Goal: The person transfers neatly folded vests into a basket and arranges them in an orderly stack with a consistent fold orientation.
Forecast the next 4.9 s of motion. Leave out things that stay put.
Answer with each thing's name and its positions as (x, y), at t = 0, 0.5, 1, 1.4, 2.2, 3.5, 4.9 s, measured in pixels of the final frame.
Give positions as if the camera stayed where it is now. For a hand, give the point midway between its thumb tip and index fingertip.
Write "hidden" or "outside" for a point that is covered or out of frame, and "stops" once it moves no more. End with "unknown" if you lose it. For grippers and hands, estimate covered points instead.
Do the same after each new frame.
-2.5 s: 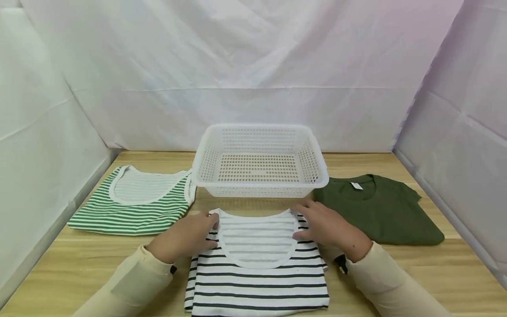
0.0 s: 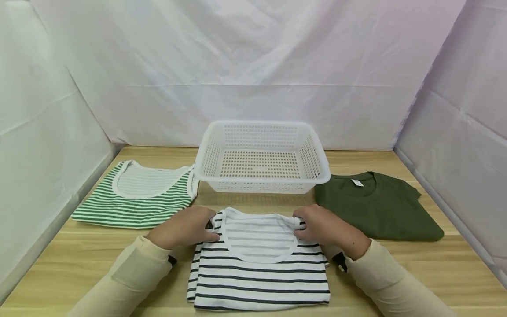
white vest with black stripes: (259, 261) (260, 250) (259, 251) (259, 253) (260, 248) (259, 242) (260, 160)
left hand: (214, 236) (221, 221) (219, 233) (217, 238) (220, 229) (217, 228) (208, 135)
right hand: (297, 232) (296, 224) (285, 232) (299, 241) (297, 234) (290, 218) (302, 141)

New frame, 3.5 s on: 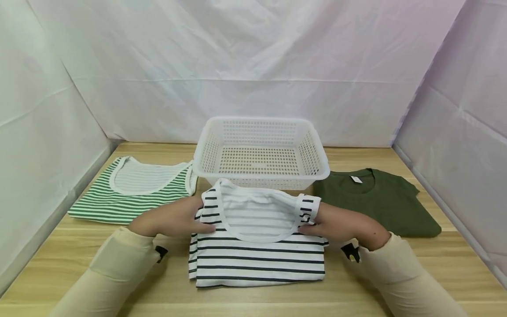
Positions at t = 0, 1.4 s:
white vest with black stripes: (258, 239) (259, 156)
left hand: (215, 225) (206, 131)
right hand: (289, 214) (301, 137)

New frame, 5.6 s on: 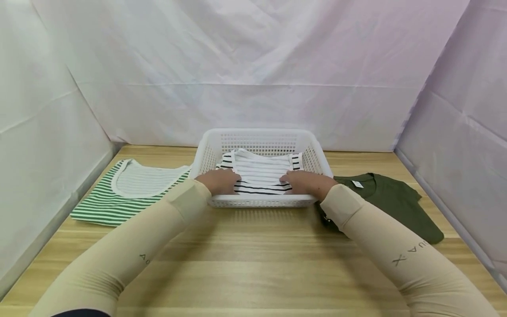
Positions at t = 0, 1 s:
right hand: (282, 188) (295, 161)

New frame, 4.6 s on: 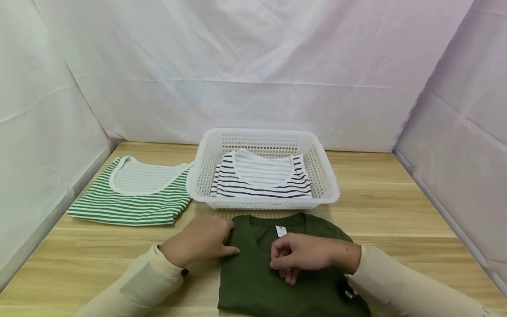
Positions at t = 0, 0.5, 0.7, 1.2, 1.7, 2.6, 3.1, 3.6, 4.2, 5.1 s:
left hand: (229, 249) (230, 249) (229, 249) (231, 250) (233, 252) (246, 251) (240, 251) (234, 252) (239, 243) (224, 261)
right hand: (273, 270) (311, 247) (327, 230) (328, 243) (320, 244) (315, 250) (309, 250) (301, 251) (301, 249) (308, 255)

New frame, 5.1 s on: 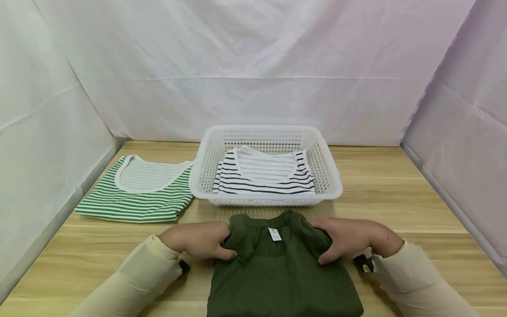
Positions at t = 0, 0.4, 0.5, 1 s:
left hand: (225, 257) (227, 261) (227, 262) (233, 264)

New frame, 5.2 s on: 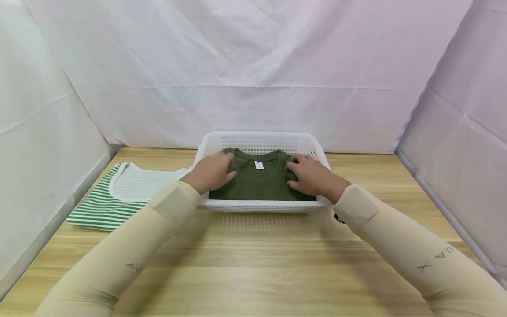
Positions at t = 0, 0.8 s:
left hand: (232, 172) (233, 191)
right hand: (288, 176) (282, 190)

